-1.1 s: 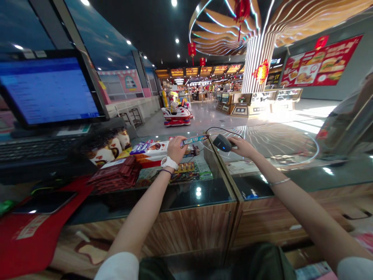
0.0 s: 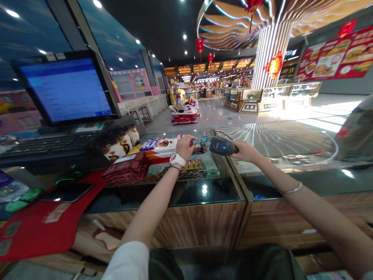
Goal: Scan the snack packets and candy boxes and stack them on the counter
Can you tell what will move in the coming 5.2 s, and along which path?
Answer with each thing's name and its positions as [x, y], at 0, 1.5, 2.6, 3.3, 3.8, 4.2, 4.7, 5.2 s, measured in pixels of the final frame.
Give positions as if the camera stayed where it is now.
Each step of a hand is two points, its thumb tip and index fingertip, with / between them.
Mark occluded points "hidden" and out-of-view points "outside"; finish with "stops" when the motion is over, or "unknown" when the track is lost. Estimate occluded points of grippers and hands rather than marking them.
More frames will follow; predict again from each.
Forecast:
blue candy box: [201, 141] [203, 140] [223, 144] [284, 150] stops
left hand: [194, 144]/[196, 141] [195, 143]/[197, 140] [213, 148]/[215, 146] [269, 165]/[274, 158] [275, 161]/[277, 151] [276, 161]/[279, 152] [280, 161]/[279, 152] [274, 157]/[272, 150]
right hand: [228, 153]/[225, 146] [235, 154]/[226, 147] [231, 150]/[227, 142] [290, 158]/[286, 150] [295, 152]/[287, 148] [298, 155]/[291, 150] [288, 157]/[290, 146] [294, 153]/[289, 144]

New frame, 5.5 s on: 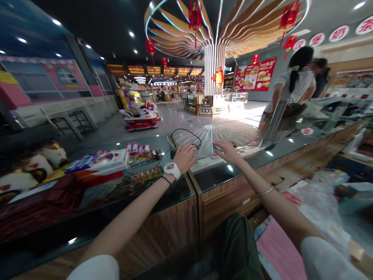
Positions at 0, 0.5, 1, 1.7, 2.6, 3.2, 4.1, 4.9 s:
yellow and brown candy box: [152, 156] [152, 156] [152, 156] [152, 160] [153, 147] [154, 152] [160, 147] [158, 148]
left hand: [196, 155]/[198, 151] [153, 159]/[156, 153] [154, 171]/[151, 158] [147, 170]/[153, 161] [145, 159]/[148, 155] [146, 160]/[148, 154] [152, 151]/[153, 148] [148, 152]/[150, 149]
right hand: [214, 150]/[210, 145] [174, 158]/[166, 151] [158, 164]/[149, 153] [160, 163]/[157, 162] [165, 152]/[159, 151] [168, 151]/[161, 147] [172, 146]/[169, 144] [189, 147]/[181, 140]

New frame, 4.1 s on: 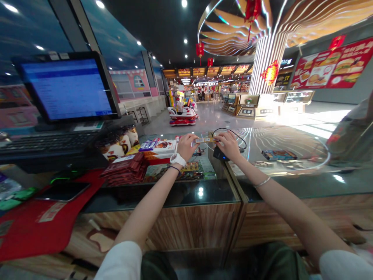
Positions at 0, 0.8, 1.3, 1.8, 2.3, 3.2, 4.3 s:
black barcode scanner: [221, 154] [221, 154] [222, 153] [222, 147] [224, 135] [214, 145] [216, 154]
yellow and brown candy box: [205, 140] [203, 140] [202, 141] [200, 139] [200, 140] [196, 141] [199, 140]
left hand: [198, 143]/[198, 140] [194, 143]/[195, 140] [193, 143]/[194, 140] [192, 142]/[192, 139] stops
right hand: [216, 141]/[213, 138] [232, 145]/[225, 137] [228, 160]/[219, 148] [224, 154]/[220, 150] [222, 143]/[223, 143] [215, 154]/[217, 150] [225, 155]/[214, 150]

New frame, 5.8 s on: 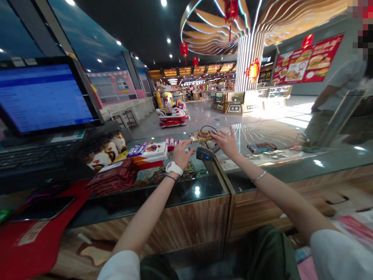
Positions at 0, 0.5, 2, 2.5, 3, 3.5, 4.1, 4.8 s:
yellow and brown candy box: [202, 136] [239, 135] [258, 141] [258, 142] [258, 142] [258, 145] stops
left hand: [193, 149]/[193, 141] [227, 154]/[228, 142] [253, 156]/[251, 144] [250, 153]/[250, 145] [251, 153]/[250, 144] [241, 154]/[240, 143] [194, 159]/[193, 149] [185, 164]/[182, 154]
right hand: [213, 140]/[209, 135] [248, 142]/[245, 136] [273, 151]/[265, 140] [274, 150]/[265, 140] [272, 151]/[264, 139] [256, 149]/[254, 137] [207, 154]/[202, 142] [187, 165]/[181, 156]

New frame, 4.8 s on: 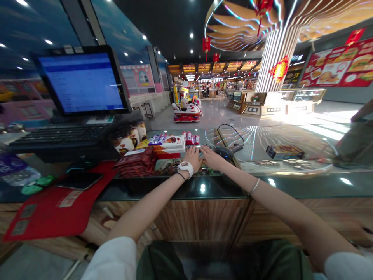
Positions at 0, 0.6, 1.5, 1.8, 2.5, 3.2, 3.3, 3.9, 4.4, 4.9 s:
blue candy box: [203, 144] [203, 144] [202, 157] [203, 149] [213, 131] [211, 132] [211, 131] [210, 132] stops
left hand: [201, 158]/[198, 147] [202, 158]/[198, 150] [199, 163]/[197, 157] [196, 154]/[194, 147] [204, 137]/[205, 126] [200, 138]/[201, 128] [202, 138]/[202, 128] [199, 136]/[202, 130] [200, 136]/[201, 133] [199, 136]/[200, 133]
right hand: [203, 159]/[197, 149] [205, 159]/[202, 151] [212, 162]/[209, 156] [210, 154]/[206, 147] [221, 138]/[217, 124] [218, 139]/[215, 126] [218, 137]/[214, 127] [219, 133]/[217, 128] [219, 135]/[217, 131] [220, 139]/[220, 125]

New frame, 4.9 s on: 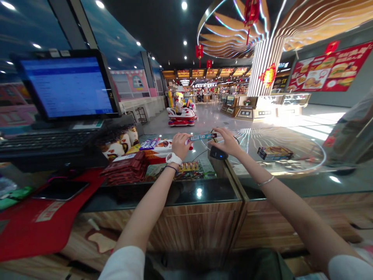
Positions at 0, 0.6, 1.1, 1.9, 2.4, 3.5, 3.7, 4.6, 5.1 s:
black barcode scanner: [219, 153] [220, 152] [220, 148] [219, 138] [212, 144] [211, 143] [211, 146] [209, 153] [209, 153]
blue candy box: [201, 137] [200, 138] [197, 135] [195, 136] [193, 138] [193, 138] [194, 137] [200, 139] [206, 140]
left hand: [192, 140]/[193, 137] [190, 141]/[191, 138] [186, 139]/[187, 136] [183, 139]/[185, 137] [185, 142]/[187, 139] [185, 141]/[186, 138] [185, 141]/[186, 138] [189, 142]/[192, 139] [193, 143]/[196, 141]
right hand: [213, 142]/[212, 129] [228, 158]/[218, 146] unknown

